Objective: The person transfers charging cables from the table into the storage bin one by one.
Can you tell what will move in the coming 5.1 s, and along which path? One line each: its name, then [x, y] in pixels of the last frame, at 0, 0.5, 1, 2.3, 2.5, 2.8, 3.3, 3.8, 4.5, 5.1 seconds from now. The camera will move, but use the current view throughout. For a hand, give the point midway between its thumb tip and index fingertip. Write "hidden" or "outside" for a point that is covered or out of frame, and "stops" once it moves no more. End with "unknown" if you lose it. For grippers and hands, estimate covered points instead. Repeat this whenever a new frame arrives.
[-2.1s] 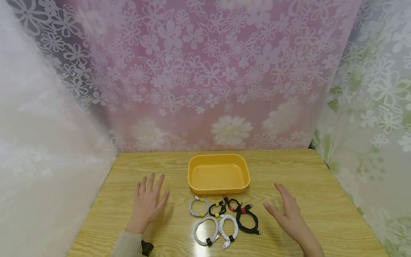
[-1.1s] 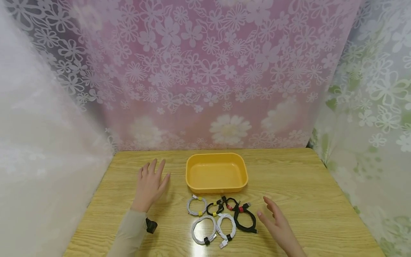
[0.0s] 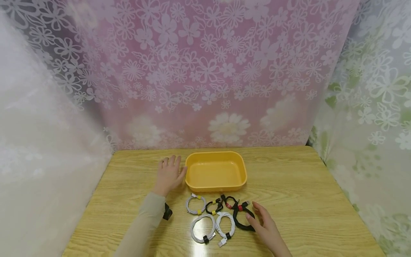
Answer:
large black coiled cable with red tie: [244, 218] [244, 218] [244, 218] [244, 218] [245, 218] [245, 217] [245, 215] [245, 213] [243, 208] [240, 201]
right hand: [254, 206] [255, 209] [252, 213] [253, 213] [253, 212] [253, 211] [254, 209] [253, 205] [251, 201] [248, 194]

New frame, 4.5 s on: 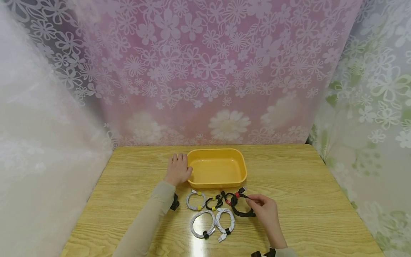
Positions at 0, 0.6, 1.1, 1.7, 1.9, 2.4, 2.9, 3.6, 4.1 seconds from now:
large black coiled cable with red tie: [243, 204] [240, 198] [237, 191] [230, 183] [229, 181] [225, 176] [221, 171] [215, 166] [209, 165]
right hand: [251, 198] [248, 191] [245, 185] [239, 178] [237, 175] [233, 170] [229, 166] [223, 162] [217, 160]

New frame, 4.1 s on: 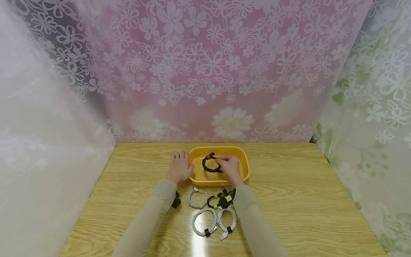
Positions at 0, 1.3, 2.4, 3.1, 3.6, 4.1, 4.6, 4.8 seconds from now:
large black coiled cable with red tie: [212, 163] [203, 166] stops
right hand: [220, 159] [210, 164] [206, 162] [206, 159] [211, 157] [216, 156] [219, 155] [220, 156]

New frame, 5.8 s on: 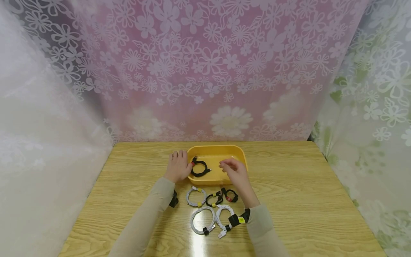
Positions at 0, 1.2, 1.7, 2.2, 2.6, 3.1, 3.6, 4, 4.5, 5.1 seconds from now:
white coiled cable with black tie: [225, 218] [225, 218] [225, 218] [225, 218] [224, 220] [225, 220] [224, 220] [225, 218] [226, 214] [226, 209]
right hand: [225, 163] [235, 192] [236, 203] [234, 210] [234, 211] [234, 211] [233, 211] [234, 209] [236, 206] [236, 200]

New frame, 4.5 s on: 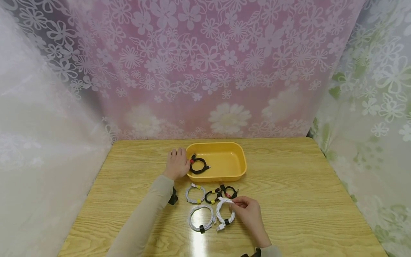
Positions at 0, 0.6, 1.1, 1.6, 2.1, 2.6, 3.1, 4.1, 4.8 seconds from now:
white coiled cable with black tie: [225, 211] [225, 205] [225, 196] [225, 185] [223, 177] [222, 172] [219, 167] [216, 162] [215, 160]
right hand: [235, 203] [234, 197] [234, 188] [235, 177] [232, 170] [232, 165] [228, 160] [224, 156] [223, 156]

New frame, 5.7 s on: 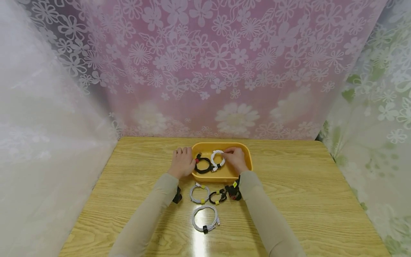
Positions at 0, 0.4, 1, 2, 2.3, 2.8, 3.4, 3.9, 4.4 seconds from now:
right hand: [226, 153] [226, 154] [226, 153] [223, 153] [225, 151] [226, 149] [227, 150] [228, 157] [230, 170]

